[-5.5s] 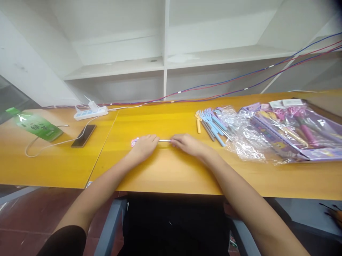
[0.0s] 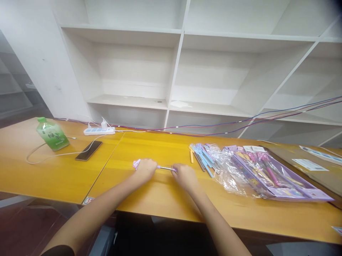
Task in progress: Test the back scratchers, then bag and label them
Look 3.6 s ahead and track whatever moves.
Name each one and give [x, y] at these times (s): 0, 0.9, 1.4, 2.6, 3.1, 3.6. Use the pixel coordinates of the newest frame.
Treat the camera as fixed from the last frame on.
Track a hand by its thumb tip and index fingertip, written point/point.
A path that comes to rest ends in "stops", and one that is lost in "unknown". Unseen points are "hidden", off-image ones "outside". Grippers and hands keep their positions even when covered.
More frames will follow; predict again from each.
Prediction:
purple telescopic back scratcher: [165, 168] [176, 164] [177, 170] [163, 162] [164, 159] [164, 160]
left hand: [151, 167]/[152, 171] [120, 149]/[120, 151] [118, 155]/[119, 157] [159, 165]/[154, 165] [160, 161]/[156, 163] [161, 162]/[156, 164]
right hand: [174, 170]/[173, 173] [228, 173]/[232, 179] unknown

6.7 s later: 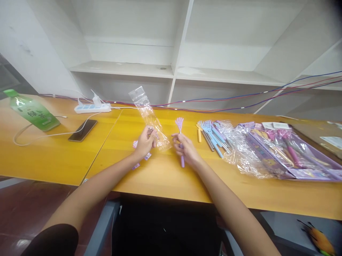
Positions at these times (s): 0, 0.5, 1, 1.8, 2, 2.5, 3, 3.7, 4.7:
purple telescopic back scratcher: [181, 142] [179, 142] [181, 142] [182, 143] [186, 139] [184, 143] [183, 145] [178, 144] [167, 139]
clear plastic sleeve bag: [150, 118] [150, 119] [143, 124] [136, 136] [132, 134] [136, 134] [140, 128] [143, 121] [137, 117]
left hand: [157, 129]/[154, 133] [164, 135]/[159, 137] [168, 142]/[161, 140] [169, 146]/[166, 136] [165, 140]/[162, 132] [162, 137]/[158, 125] [164, 141]/[163, 128] [165, 141]/[166, 135] [162, 134]/[158, 131]
right hand: [177, 135]/[175, 137] [170, 142]/[171, 142] [170, 142]/[173, 142] [176, 136]/[174, 139] [184, 133]/[179, 138] [180, 141]/[176, 145] [179, 143]/[183, 153] [174, 143]/[173, 140] [171, 146]/[172, 146]

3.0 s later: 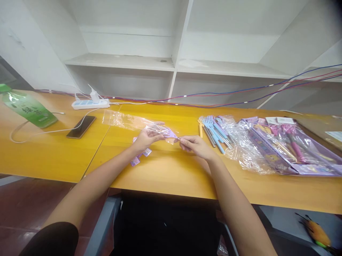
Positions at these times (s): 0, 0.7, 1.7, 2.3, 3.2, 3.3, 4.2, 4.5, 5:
purple telescopic back scratcher: [184, 141] [179, 140] [167, 135] [162, 132] [157, 131] [156, 129] [154, 130] stops
clear plastic sleeve bag: [139, 124] [143, 116] [136, 113] [133, 111] [134, 117] [132, 117] [143, 124] [144, 125] [146, 123]
left hand: [164, 137]/[163, 124] [166, 137]/[166, 131] [162, 130]/[158, 127] [161, 131]/[157, 128] [157, 126]/[158, 126] [157, 126]/[156, 126] [167, 139]/[161, 134] [167, 139]/[161, 134] [170, 145]/[165, 137]
right hand: [180, 139]/[184, 149] [175, 139]/[174, 136] [172, 142]/[172, 142] [174, 140]/[171, 140] [172, 141]/[171, 138] [172, 140]/[174, 138] [174, 144]/[168, 139] [173, 143]/[170, 140] [171, 146]/[170, 145]

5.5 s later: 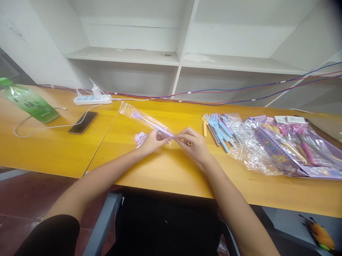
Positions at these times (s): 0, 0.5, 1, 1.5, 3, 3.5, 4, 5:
purple telescopic back scratcher: [154, 125] [155, 125] [158, 121] [152, 122] [159, 119] [160, 121] [161, 120] [163, 121]
clear plastic sleeve bag: [147, 121] [149, 120] [153, 116] [150, 122] [156, 114] [158, 115] [159, 114] [161, 116]
left hand: [172, 140]/[167, 134] [173, 144]/[170, 137] [172, 140]/[171, 140] [167, 131]/[167, 137] [173, 146]/[170, 137] [174, 147]/[171, 138] [175, 148]/[171, 138] [172, 145]/[169, 139]
right hand: [177, 140]/[173, 138] [174, 143]/[172, 140] [172, 145]/[171, 142] [179, 142]/[174, 138] [172, 141]/[172, 143] [172, 142]/[174, 136] [170, 142]/[176, 144] [173, 137]/[177, 142]

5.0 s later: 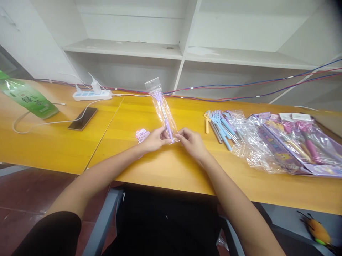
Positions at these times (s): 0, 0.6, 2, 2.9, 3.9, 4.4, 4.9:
purple telescopic back scratcher: [165, 117] [169, 115] [140, 109] [168, 131] [166, 164] stops
clear plastic sleeve bag: [162, 112] [168, 109] [139, 105] [171, 127] [167, 160] stops
small purple and white label: hidden hidden [149, 144] [188, 128] [187, 131] [191, 127] [175, 134]
left hand: [174, 142]/[171, 135] [176, 142]/[174, 135] [144, 111]/[141, 117] [170, 135]/[164, 137] [173, 135]/[170, 126] [172, 137]/[172, 125] [173, 138]/[173, 126]
right hand: [174, 134]/[178, 138] [174, 137]/[175, 140] [155, 158]/[147, 149] [190, 122]/[188, 123] [177, 131]/[182, 130] [186, 127]/[185, 126] [177, 136]/[175, 139]

